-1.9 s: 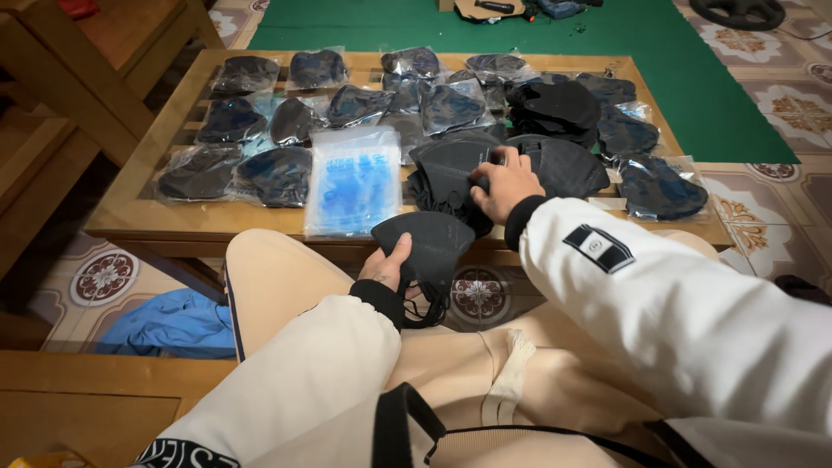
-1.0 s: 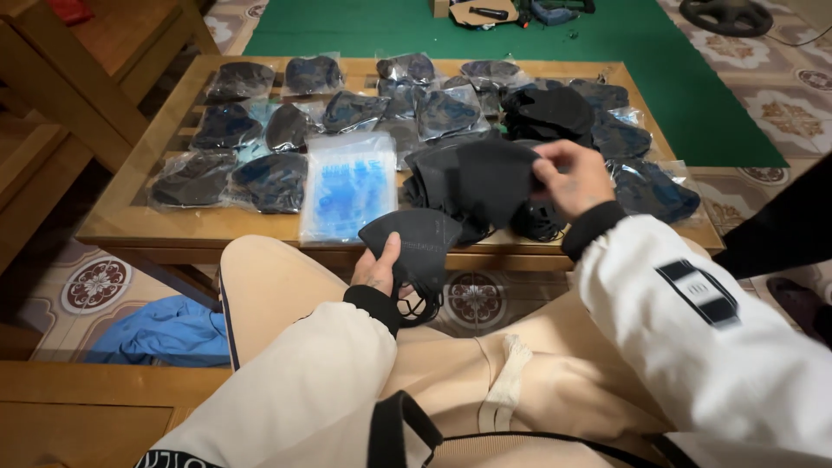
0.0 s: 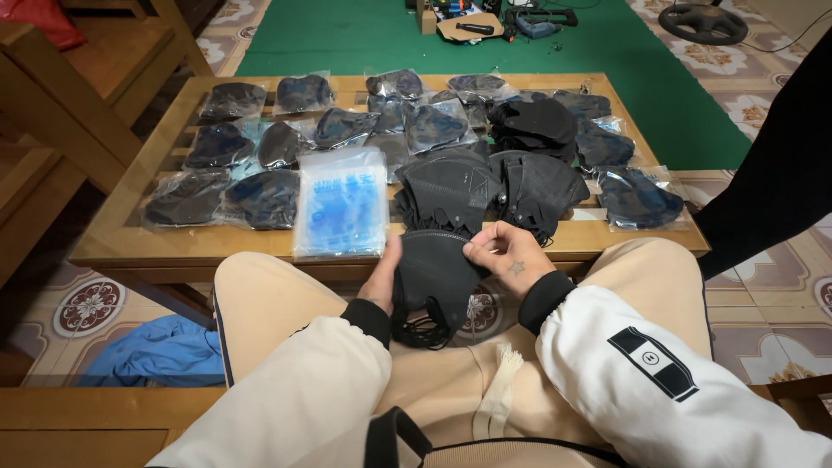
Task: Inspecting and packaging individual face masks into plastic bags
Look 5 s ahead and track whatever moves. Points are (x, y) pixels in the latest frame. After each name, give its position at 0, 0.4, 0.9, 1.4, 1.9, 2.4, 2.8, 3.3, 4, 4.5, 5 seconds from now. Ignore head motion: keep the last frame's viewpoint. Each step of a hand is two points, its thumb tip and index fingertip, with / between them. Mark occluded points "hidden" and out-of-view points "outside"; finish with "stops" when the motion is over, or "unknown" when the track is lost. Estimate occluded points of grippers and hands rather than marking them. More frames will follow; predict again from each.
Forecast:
stack of black face masks: (429, 276) (431, 271) (433, 267) (417, 268) (417, 266) (415, 265) (402, 252) (417, 272) (432, 273) (429, 275) (404, 262)
black face mask: (435, 270) (433, 266) (434, 262) (417, 265) (417, 264) (415, 262) (402, 250) hidden hidden hidden hidden
black face mask: (449, 182) (449, 182) (449, 182) (449, 182) (449, 182) (446, 175) (489, 175) (433, 262) (438, 267) (426, 269) (393, 257)
left hand: (411, 217)/(410, 236) (394, 210)/(413, 220) (392, 224)/(414, 223) (400, 250)/(386, 258) (404, 250)/(386, 260) (408, 244)/(386, 256) (385, 240)/(367, 248) (397, 235)/(376, 254) (407, 218)/(415, 221) (399, 225)/(419, 228) (381, 244)/(372, 259)
right hand: (465, 247)/(473, 245) (460, 248)/(459, 258) (458, 240)/(456, 256) (486, 221)/(485, 213) (458, 211)/(459, 194) (473, 184)/(477, 175) (531, 168)/(527, 160) (456, 240)/(464, 234) (460, 248)/(457, 256) (455, 242)/(451, 255) (470, 206)/(478, 183)

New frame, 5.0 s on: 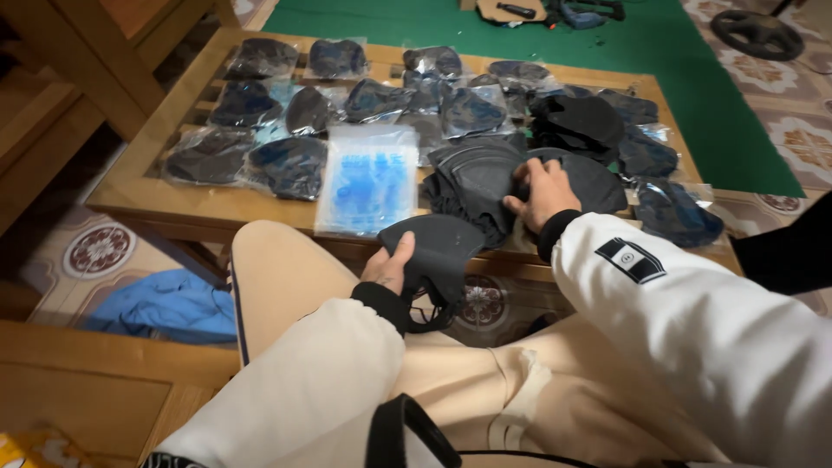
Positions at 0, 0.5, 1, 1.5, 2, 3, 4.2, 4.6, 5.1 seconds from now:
stack of black face masks: (435, 254) (436, 251) (435, 216) (475, 243) (491, 246) (557, 223) (536, 219) (574, 122) (575, 141)
black face mask: (480, 177) (489, 182) (498, 234) (482, 234) (487, 243) hidden hidden hidden hidden
clear plastic bag: (368, 179) (368, 179) (368, 179) (368, 179) (368, 179) (368, 179) (383, 152) (468, 177) (483, 220)
left hand: (416, 233)/(401, 245) (418, 224)/(396, 237) (432, 194)/(429, 198) (470, 174)/(451, 195) (460, 184)/(484, 180) (407, 180)/(384, 175) (384, 124)/(369, 124) (474, 154)/(456, 154) (515, 181)/(500, 163)
right hand: (508, 204)/(520, 180) (518, 181)/(530, 161) (545, 208)/(538, 194) (514, 214)/(523, 203) (519, 229)/(503, 237) (565, 229)/(568, 231) (532, 224)/(536, 221) (558, 135)/(567, 130) (560, 158)/(566, 147)

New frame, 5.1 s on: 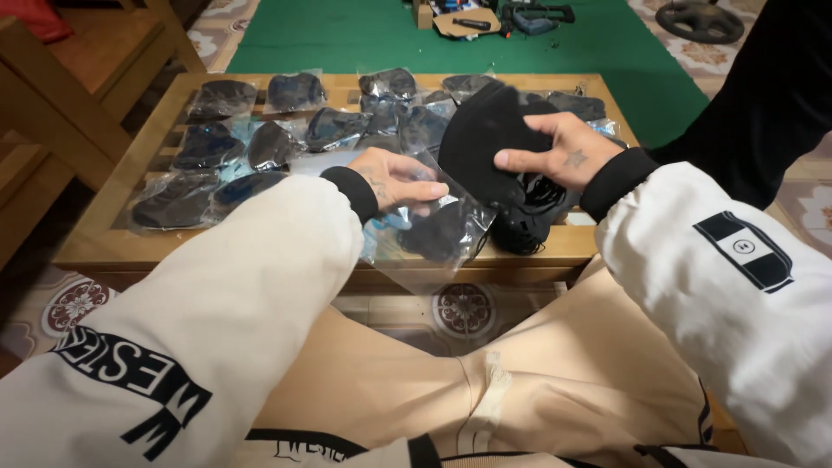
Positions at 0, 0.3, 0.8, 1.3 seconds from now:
stack of black face masks: (491, 149) (458, 190) (444, 232) (445, 226)
clear plastic bag: (426, 231) (439, 199) (440, 228) (443, 217)
left hand: (445, 192)/(435, 176) (459, 181)/(446, 169) (473, 203)/(469, 153) (422, 210)/(416, 202)
right hand: (480, 167)/(486, 156) (475, 181)/(480, 166) (467, 219)/(471, 207) (468, 218)/(480, 224)

